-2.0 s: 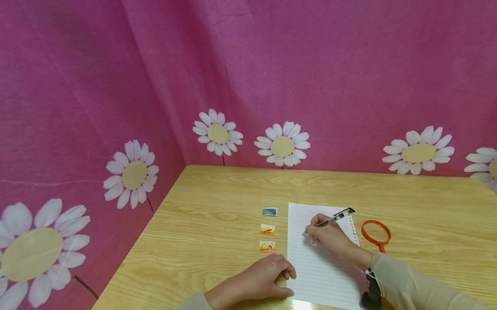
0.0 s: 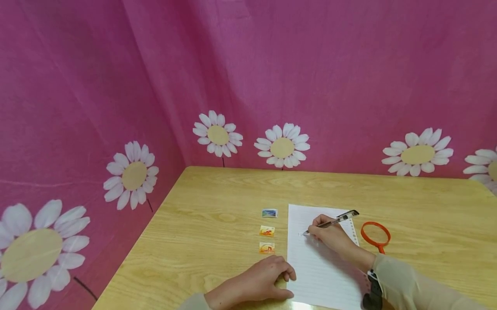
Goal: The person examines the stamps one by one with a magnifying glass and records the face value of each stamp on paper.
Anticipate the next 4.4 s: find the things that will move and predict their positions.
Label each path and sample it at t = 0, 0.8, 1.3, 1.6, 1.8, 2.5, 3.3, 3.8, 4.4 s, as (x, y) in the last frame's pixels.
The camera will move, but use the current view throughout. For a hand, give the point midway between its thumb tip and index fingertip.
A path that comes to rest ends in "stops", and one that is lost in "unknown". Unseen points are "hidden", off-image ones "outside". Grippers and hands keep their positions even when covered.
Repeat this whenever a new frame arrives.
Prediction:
black pen: (333, 221) (335, 223) (340, 223) (348, 224) (354, 226) (375, 229) (403, 232) (426, 236) (449, 239)

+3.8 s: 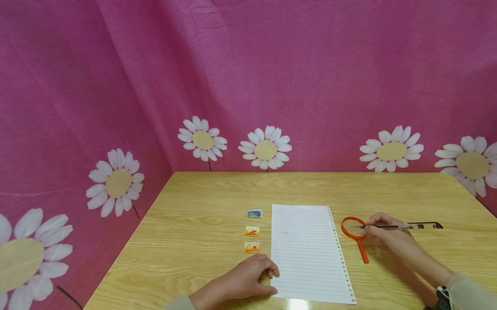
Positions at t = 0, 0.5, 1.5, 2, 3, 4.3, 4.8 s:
black pen: (398, 226) (419, 228) (427, 224) (417, 228) (398, 234) (388, 250) (384, 247)
left hand: (279, 278) (279, 278) (279, 279) (279, 278) (279, 278) (273, 259) (255, 228)
right hand: (362, 223) (378, 223) (388, 216) unknown

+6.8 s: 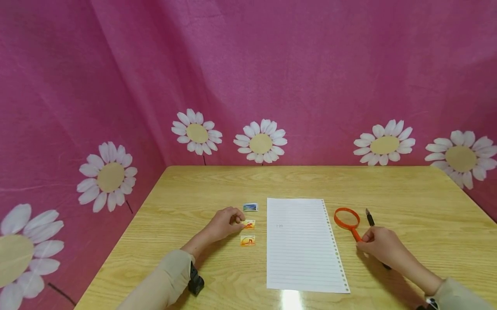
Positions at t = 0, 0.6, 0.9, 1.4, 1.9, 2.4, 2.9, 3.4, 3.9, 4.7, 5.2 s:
orange magnifying glass: (351, 225) (350, 222) (348, 217) (338, 218) (327, 220) (318, 221) (308, 221) (299, 222) (291, 221) (272, 223) (267, 223)
right hand: (359, 240) (363, 237) (362, 232) (357, 228) (347, 228) (337, 229) (327, 227) (319, 227) (311, 226) (292, 226) (287, 225)

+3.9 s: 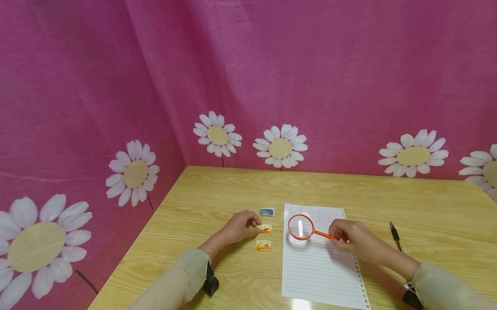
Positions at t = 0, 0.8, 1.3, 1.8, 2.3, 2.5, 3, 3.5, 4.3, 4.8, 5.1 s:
orange magnifying glass: (309, 229) (290, 229) (284, 229) (282, 229) (282, 229) (282, 229) (280, 229) (281, 229) (291, 230) (300, 230) (303, 229)
right hand: (331, 236) (311, 234) (305, 233) (303, 232) (302, 231) (301, 231) (302, 232) (303, 232) (312, 233) (321, 233) (325, 234)

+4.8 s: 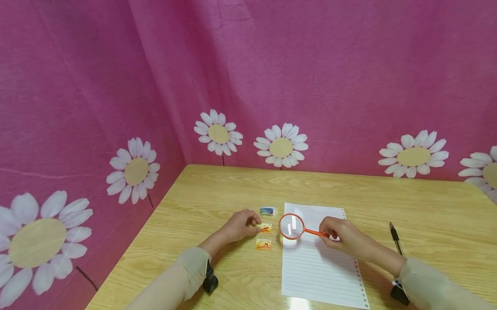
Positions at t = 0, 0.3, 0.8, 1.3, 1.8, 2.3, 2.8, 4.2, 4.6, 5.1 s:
orange magnifying glass: (301, 229) (304, 229) (313, 229) (320, 231) (326, 231) (332, 233) (342, 233) (365, 236) (370, 233) (377, 234)
right hand: (321, 233) (325, 233) (335, 234) (341, 236) (347, 238) (353, 239) (361, 240) (388, 246) (392, 246) (395, 246)

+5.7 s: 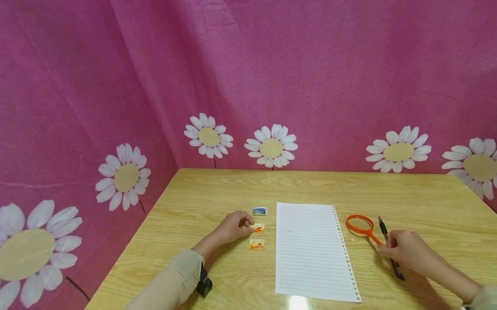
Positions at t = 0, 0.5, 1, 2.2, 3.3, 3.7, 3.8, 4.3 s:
left hand: (256, 224) (256, 224) (258, 221) (282, 269) (281, 274) stops
right hand: (380, 246) (368, 255) (367, 255) (375, 228) (379, 222) (376, 216) (376, 217) (382, 220)

